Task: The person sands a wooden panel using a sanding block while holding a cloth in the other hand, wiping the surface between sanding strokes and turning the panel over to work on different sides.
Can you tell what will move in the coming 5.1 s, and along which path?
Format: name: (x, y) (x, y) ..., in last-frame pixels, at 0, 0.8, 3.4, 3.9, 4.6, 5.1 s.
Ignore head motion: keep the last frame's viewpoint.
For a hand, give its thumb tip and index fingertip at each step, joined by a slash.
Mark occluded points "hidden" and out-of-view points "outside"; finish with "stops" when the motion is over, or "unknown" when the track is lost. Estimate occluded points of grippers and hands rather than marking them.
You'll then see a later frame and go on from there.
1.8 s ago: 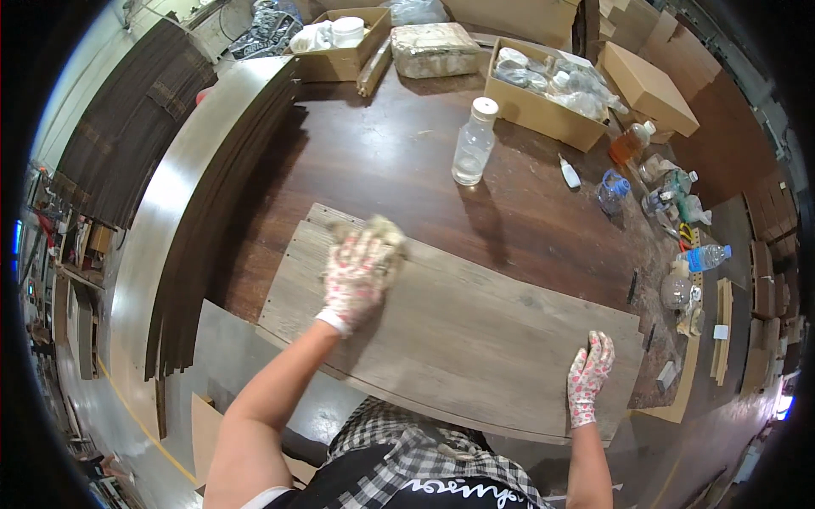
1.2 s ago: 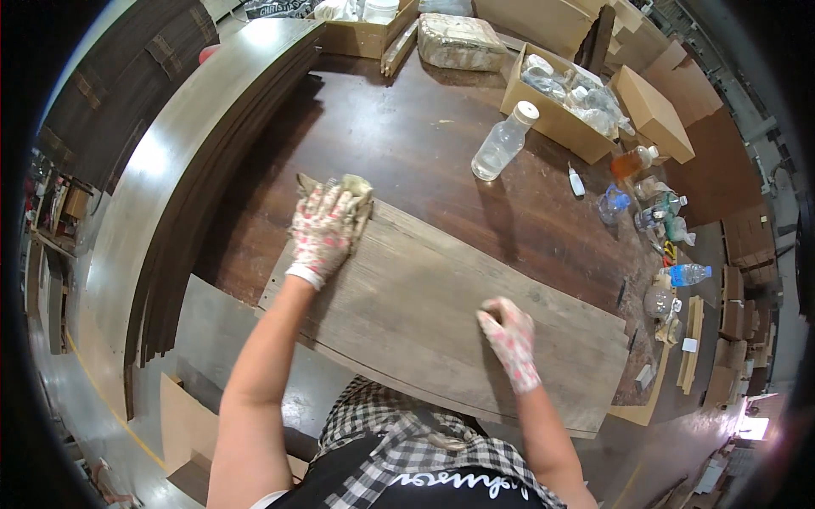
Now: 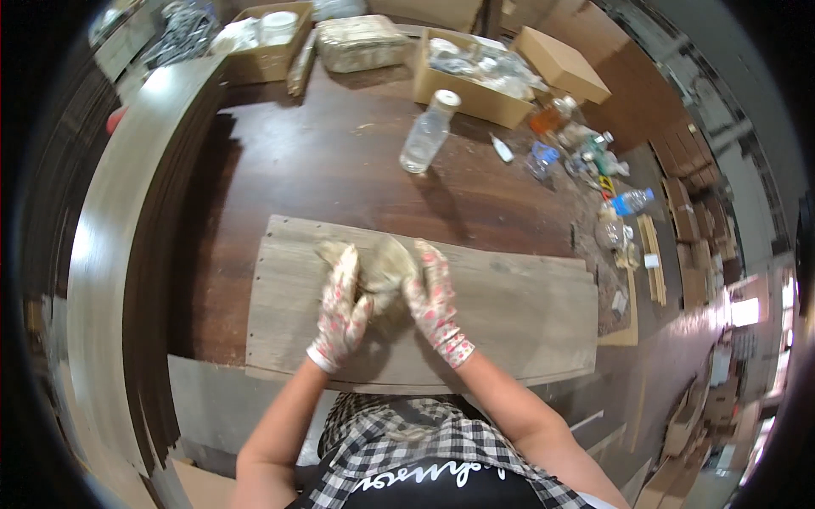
crumpled beige cloth: (382, 267) (503, 283) (499, 356) (413, 354) (301, 340) (583, 353)
left hand: (369, 297)/(351, 252) (277, 264)/(270, 234) (290, 240)/(272, 220) (220, 339)/(209, 317) (220, 371)/(210, 348) (322, 358)/(318, 323)
right hand: (400, 280)/(411, 252) (476, 305)/(490, 280) (488, 353)/(499, 342) (387, 384)/(392, 362) (288, 375)/(280, 349) (578, 363)/(591, 351)

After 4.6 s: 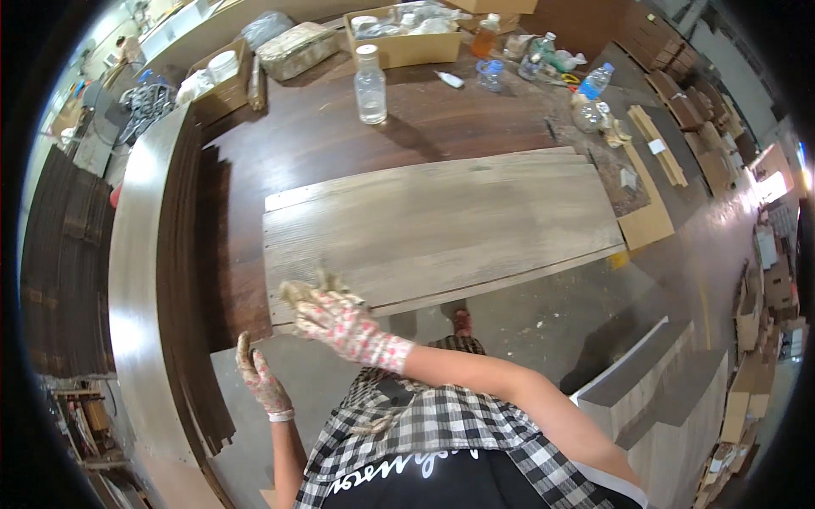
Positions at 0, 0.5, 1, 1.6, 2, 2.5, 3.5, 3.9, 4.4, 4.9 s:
crumpled beige cloth: (316, 295) (604, 236) (521, 315) (522, 306) (472, 288) (488, 272) (221, 331) (206, 311) (305, 270) (400, 239)
gray wood-grain panel: (439, 232) (439, 232) (426, 245) (427, 243) (420, 204) (421, 206) (166, 315) (156, 285) (151, 259) (132, 230)
left hand: (255, 353)/(242, 335) (340, 307)/(324, 272) (389, 325)/(401, 294) (414, 300)/(427, 267) (420, 165)/(421, 138) (438, 132)/(437, 130) (112, 354)/(109, 348) (138, 309)/(126, 298) (126, 276)/(117, 268) (296, 203)/(295, 179)
right hand: (314, 333)/(300, 310) (604, 247)/(612, 232) (523, 304)/(521, 299) (532, 296)/(520, 288) (473, 255)/(459, 258) (492, 265)/(483, 240) (188, 304)/(202, 321) (173, 284)/(194, 300) (290, 229)/(289, 230) (398, 239)/(399, 228)

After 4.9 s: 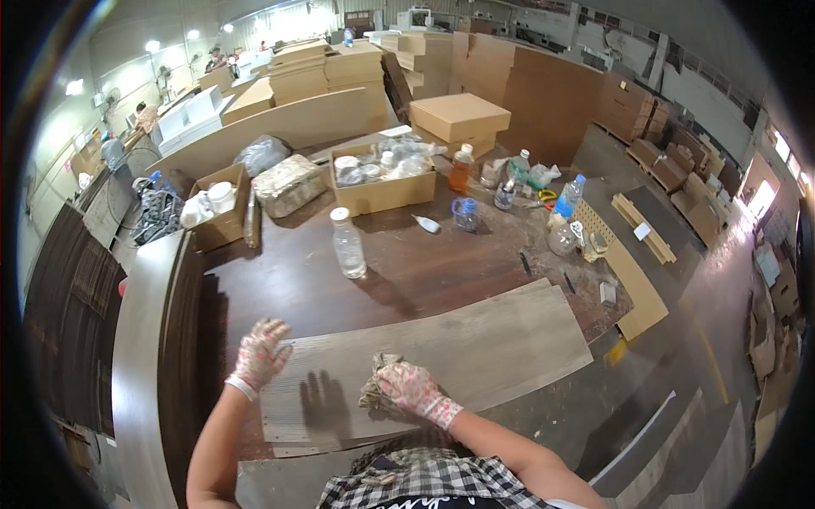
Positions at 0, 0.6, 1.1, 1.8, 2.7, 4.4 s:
crumpled beige cloth: (382, 386) (398, 390) (442, 368) (495, 322) (323, 375) (394, 372)
gray wood-grain panel: (439, 363) (436, 371) (425, 387) (436, 389) stops
left hand: (287, 351)/(286, 329) (323, 347)/(320, 337) (331, 360)/(328, 350) (332, 357)/(330, 346) (269, 403)/(256, 391) (341, 403)/(333, 368)
right hand: (380, 386)/(381, 376) (407, 402)/(400, 385) (461, 345)/(457, 348) (497, 342)/(500, 324) (339, 412)/(324, 389) (400, 401)/(400, 370)

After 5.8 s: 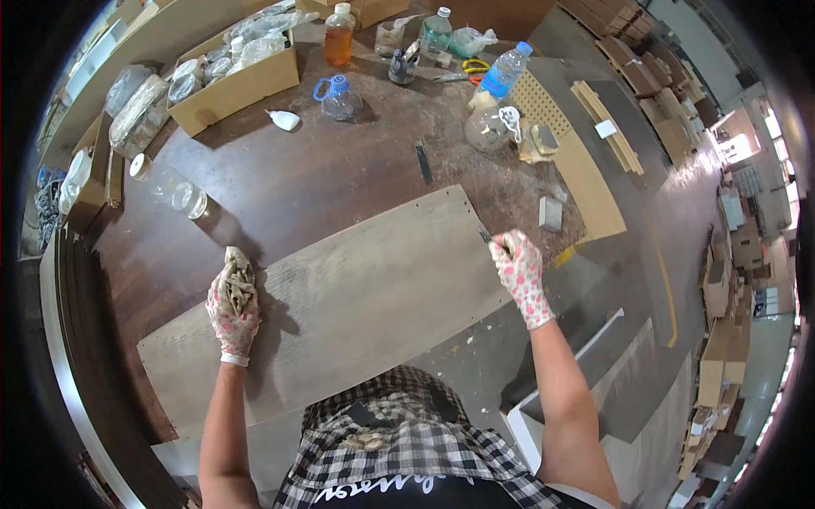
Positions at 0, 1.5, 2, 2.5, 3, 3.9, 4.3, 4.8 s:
crumpled beige cloth: (236, 282) (153, 336) (155, 331) (156, 330) stops
small dark scraper blade: (488, 238) hidden hidden hidden hidden hidden (195, 421) (218, 429)
left hand: (248, 290)/(234, 265) (160, 339)/(147, 322) (162, 335)/(148, 321) (165, 336)/(151, 321) (163, 335)/(149, 322) (168, 330)/(155, 317) stops
right hand: (493, 246)/(496, 242) (341, 358)/(348, 355) (314, 364)/(319, 360) (253, 403)/(249, 397) (303, 382)/(306, 381) (241, 406)/(244, 406) (233, 415)/(237, 416) (260, 426)/(256, 413)

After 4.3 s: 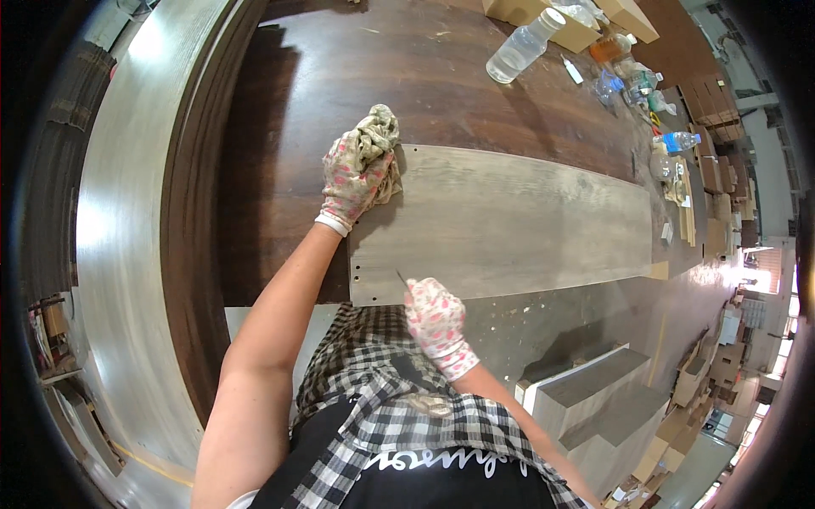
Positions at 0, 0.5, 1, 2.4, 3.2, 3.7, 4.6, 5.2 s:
crumpled beige cloth: (377, 143) (365, 142) (366, 142) (282, 170) (258, 169) (426, 145) (437, 151) (431, 150)
gray wood-grain panel: (507, 225) (507, 225) (507, 225) (507, 225) (507, 225) (525, 216) (567, 220) (567, 220)
small dark scraper blade: (402, 280) (453, 293) (444, 297) hidden hidden hidden (630, 262) (604, 264)
left hand: (389, 154)/(374, 133) (380, 151)/(366, 132) (382, 151)/(370, 134) (283, 164)/(273, 148) (245, 157)/(249, 143) (428, 135)/(429, 123) (445, 147)/(440, 123) (440, 145)/(433, 123)
right hand: (419, 287)/(420, 290) (452, 306)/(455, 290) (448, 312)/(448, 295) (528, 232)/(532, 220) (351, 223)/(342, 203) (454, 266)/(455, 246) (628, 271)/(631, 264) (607, 274)/(610, 266)

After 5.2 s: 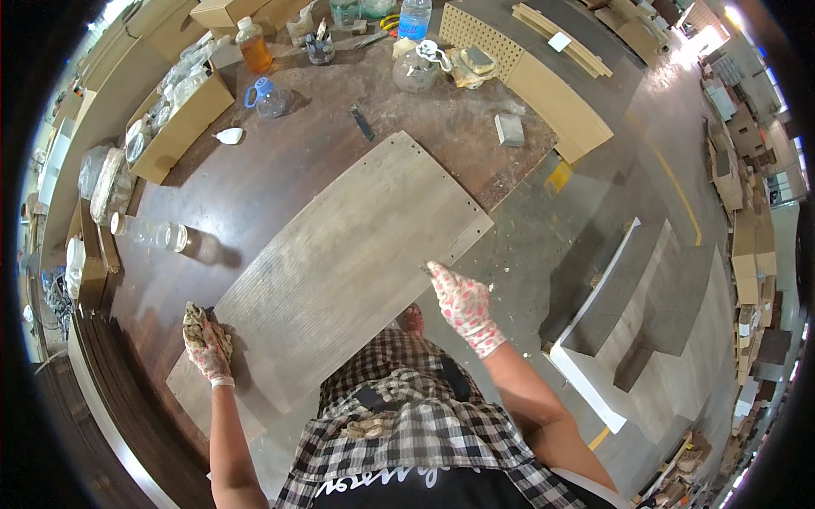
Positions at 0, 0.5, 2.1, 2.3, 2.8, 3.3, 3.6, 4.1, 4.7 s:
crumpled beige cloth: (205, 330) (205, 328) (214, 323) (225, 302) (249, 280) (243, 287) (242, 288) (240, 286) (248, 280)
small dark scraper blade: (427, 268) hidden hidden (340, 333) (445, 241) (437, 253) (474, 216) (491, 191) (455, 234)
left hand: (205, 323)/(194, 310) (205, 321)/(196, 310) (218, 321)/(207, 308) (234, 301)/(223, 287) (258, 287)/(241, 272) (251, 289)/(238, 272) (249, 290)/(237, 272) (250, 288)/(237, 271) (258, 282)/(240, 267)
right hand: (442, 275)/(438, 263) (468, 253)/(465, 228) (381, 305)/(377, 287) (357, 343)/(346, 323) (441, 254)/(442, 253) (454, 256)/(449, 236) (480, 234)/(474, 216) (504, 203)/(500, 184) (457, 246)/(455, 227)

